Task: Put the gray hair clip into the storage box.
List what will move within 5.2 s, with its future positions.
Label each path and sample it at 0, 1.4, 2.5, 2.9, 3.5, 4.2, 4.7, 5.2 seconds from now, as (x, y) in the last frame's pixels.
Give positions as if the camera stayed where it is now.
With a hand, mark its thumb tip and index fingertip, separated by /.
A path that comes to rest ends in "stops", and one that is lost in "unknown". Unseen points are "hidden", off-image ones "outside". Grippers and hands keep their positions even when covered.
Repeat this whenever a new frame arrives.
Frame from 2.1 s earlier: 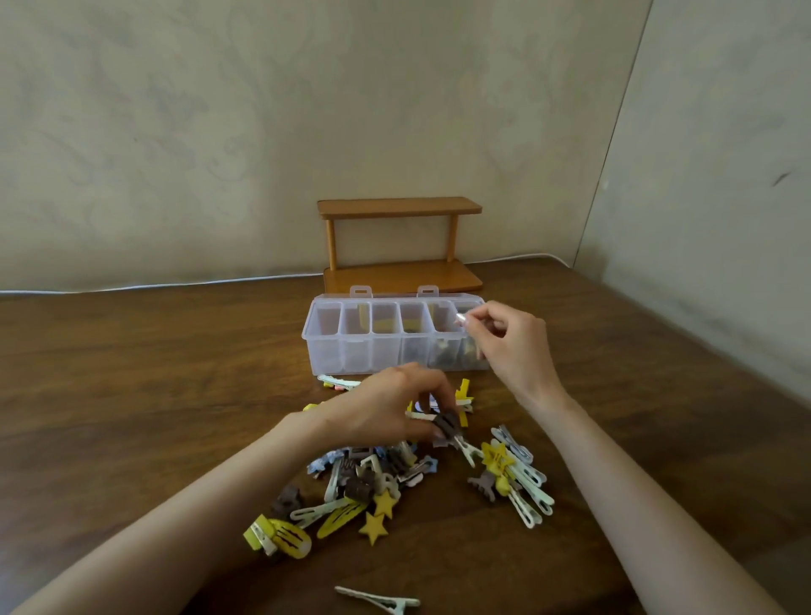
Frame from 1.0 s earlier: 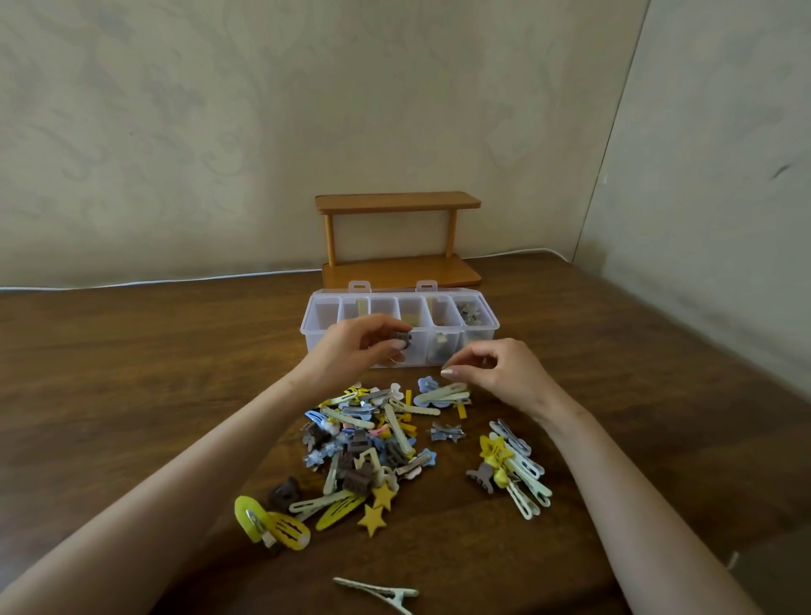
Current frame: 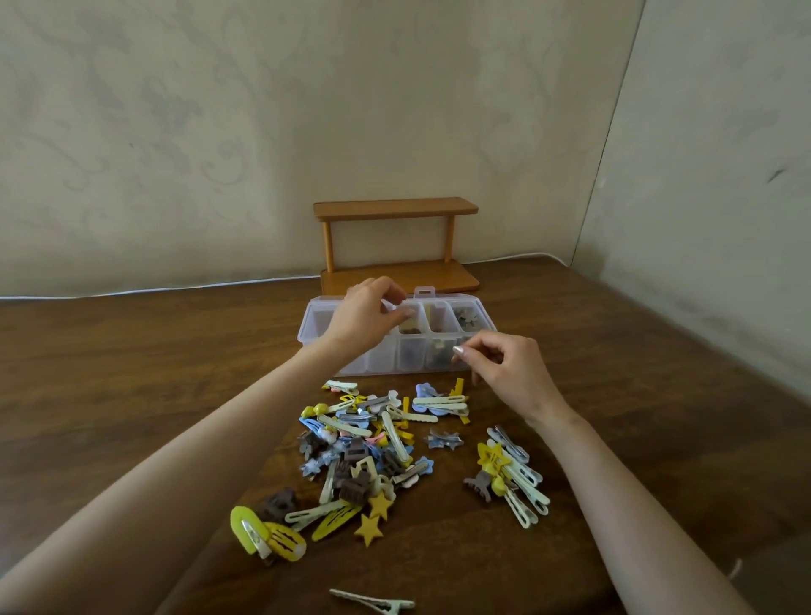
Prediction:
gray claw clip: (310, 445) (355, 388) (470, 321) (471, 323) (471, 324) hidden hidden hidden
gray claw clip: (356, 451) (356, 451) (356, 451) (356, 451) (356, 451) (356, 451) (356, 451) (355, 398)
left hand: (410, 308)/(404, 297) (352, 381)/(365, 377) (388, 360)/(395, 356) (384, 360)/(390, 358) (381, 355)/(387, 353) (380, 397)/(379, 392) (368, 436)/(372, 427) (360, 377)/(358, 380)
right hand: (458, 349)/(456, 360) (447, 363)/(447, 374) (469, 308)/(469, 312) (463, 312)/(465, 310) (465, 313)/(468, 314) (455, 321)/(452, 325) (413, 368)/(413, 372) (386, 466)/(383, 444)

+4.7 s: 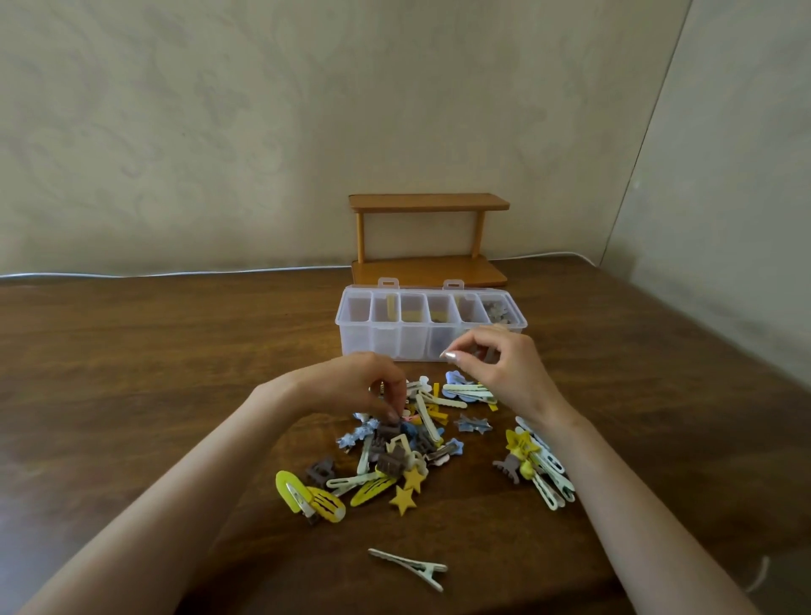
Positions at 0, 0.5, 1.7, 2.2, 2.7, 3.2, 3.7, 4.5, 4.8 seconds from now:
gray claw clip: (389, 430) (389, 381) (439, 317) stops
gray claw clip: (422, 440) (423, 436) (479, 343) (481, 336) hidden hidden hidden hidden hidden
gray claw clip: (378, 450) (378, 450) (378, 450) (378, 450) (378, 450) (378, 450) (374, 442) (382, 374) (394, 374)
gray claw clip: (390, 464) (390, 464) (390, 464) (390, 464) (390, 464) (390, 464) (390, 464) (420, 381) (449, 378)
left hand: (400, 416)/(404, 408) (394, 361)/(392, 363) (422, 298)/(421, 298) (401, 346)/(406, 345) (397, 357)/(403, 356) (414, 392)/(412, 388) (384, 442)/(395, 429) (382, 377)/(388, 371) (391, 371)/(401, 369)
right hand: (446, 355)/(445, 358) (418, 444)/(415, 424) (485, 341)/(479, 339) (495, 331)/(490, 336) (484, 287)/(481, 292) (459, 348)/(454, 355) (419, 404)/(416, 405) (421, 397)/(430, 388) (449, 380)/(458, 372)

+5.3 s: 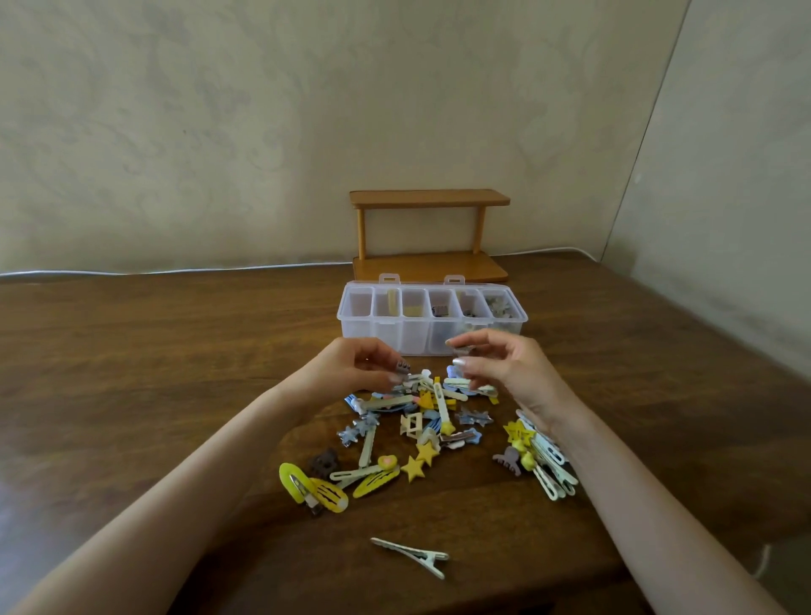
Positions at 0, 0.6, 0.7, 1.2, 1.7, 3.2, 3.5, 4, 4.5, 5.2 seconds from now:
gray claw clip: (402, 368) (409, 366) (413, 366) (423, 364) (481, 304) hidden hidden hidden hidden hidden
cream claw clip: (411, 425) (411, 425) (411, 425) (411, 425) (411, 425) (445, 288) (449, 323) (446, 328) stops
left hand: (399, 381)/(405, 370) (406, 362)/(411, 359) (408, 362)/(411, 359) (414, 362)/(424, 363) (412, 373)/(415, 367) (440, 291)/(435, 284) (424, 298)/(421, 293) (423, 320)/(451, 312) (447, 326)/(447, 304) (444, 330)/(446, 310)
right hand: (457, 368)/(449, 347) (456, 303)/(449, 294) (440, 332)/(432, 324) (429, 372)/(427, 360) (481, 299)/(483, 292) (496, 325)/(491, 323) (496, 323)/(492, 323) (495, 329)/(489, 328) stops

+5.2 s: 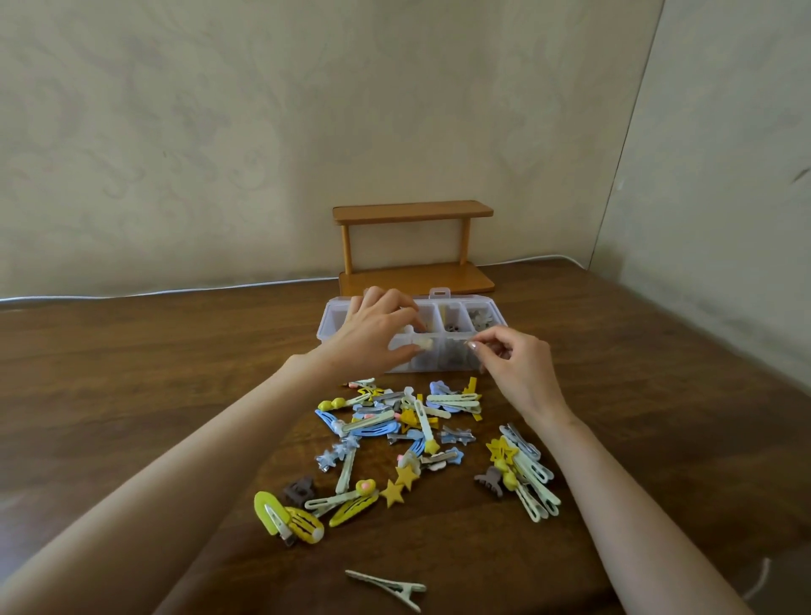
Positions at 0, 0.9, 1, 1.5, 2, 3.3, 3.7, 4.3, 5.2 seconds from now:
gray claw clip: (490, 481) (479, 464) (473, 429) (450, 298) hidden hidden hidden hidden hidden
dark gray claw clip: (300, 491) (300, 491) (300, 491) (300, 491) (300, 491) (323, 435) (389, 330) (426, 329) (426, 329)
left hand: (424, 347)/(427, 326) (496, 452)/(490, 443) (486, 418)/(476, 411) (449, 284)/(445, 283) (430, 297)/(444, 300) (341, 448)/(347, 426) (400, 333)/(399, 318) (401, 309)/(411, 303) (363, 322)/(359, 313)
right hand: (472, 344)/(468, 343) (476, 344)/(472, 346) (476, 344)/(471, 348) (480, 340)/(476, 341) (480, 341)/(475, 340) (461, 353)/(457, 358) (466, 351)/(463, 352) (471, 346)/(465, 346) (495, 349)/(496, 327)

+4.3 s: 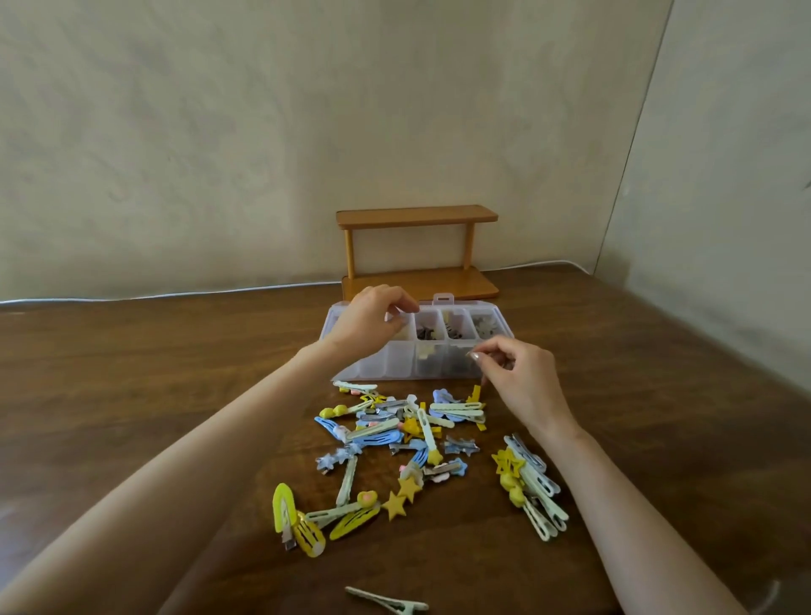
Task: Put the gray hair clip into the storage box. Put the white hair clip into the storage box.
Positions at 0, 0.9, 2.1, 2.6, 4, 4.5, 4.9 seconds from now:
clear plastic storage box: (417, 341) (424, 343) (436, 345) stops
white hair clip with pink ornament: (356, 387) (356, 387) (366, 370) (344, 317) (361, 362) stops
white alligator hair clip: (456, 406) (456, 406) (456, 404) (451, 396) (377, 316) (360, 338) hidden
left hand: (404, 315)/(415, 309) (366, 329)/(362, 319) (353, 375)/(347, 375) (340, 311)/(337, 315) (369, 308)/(360, 311) (353, 324)/(354, 324) (366, 326)/(368, 321)
right hand: (475, 353)/(469, 354) (499, 357)/(500, 334) (446, 413)/(449, 395) (451, 403)/(450, 394) (448, 397)/(451, 390) (451, 409)/(448, 398) (463, 397)/(448, 388)

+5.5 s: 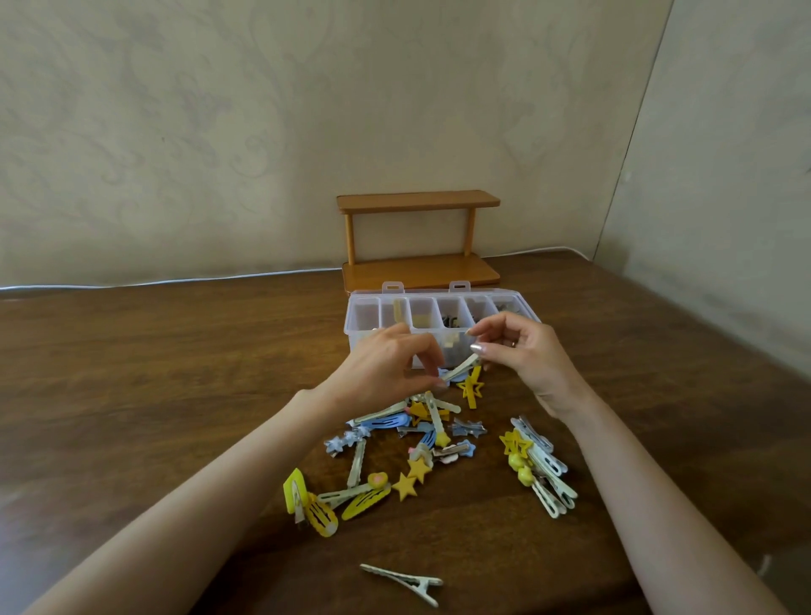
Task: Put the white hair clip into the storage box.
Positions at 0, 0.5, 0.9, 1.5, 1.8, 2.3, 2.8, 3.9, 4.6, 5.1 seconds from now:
white hair clip with blue ornament: (460, 369) (425, 354) (351, 285) hidden hidden hidden hidden hidden hidden hidden
white hair clip with yellow ornament: (435, 417) (435, 417) (435, 417) (435, 417) (435, 417) (435, 417) (434, 419) (357, 291) hidden hidden
white alligator hair clip: (445, 406) (445, 406) (445, 406) (445, 406) (445, 406) (445, 406) hidden (431, 401) (439, 363) (394, 302)
left hand: (447, 382)/(445, 361) (436, 354)/(432, 352) (344, 273)/(340, 277) (372, 308)/(368, 324) (388, 322)/(373, 331) (373, 303)/(369, 295) (417, 364)/(416, 362) (357, 289)/(349, 285) (420, 354)/(414, 345) (401, 313)/(395, 299)
right hand: (474, 350)/(469, 336) (477, 345)/(470, 335) (481, 345)/(472, 340) (480, 346)/(471, 343) (479, 346)/(471, 344) (471, 350)/(465, 348) (443, 410)/(423, 405) (438, 406)/(442, 397) (454, 363)/(450, 358) (442, 374)/(440, 358)

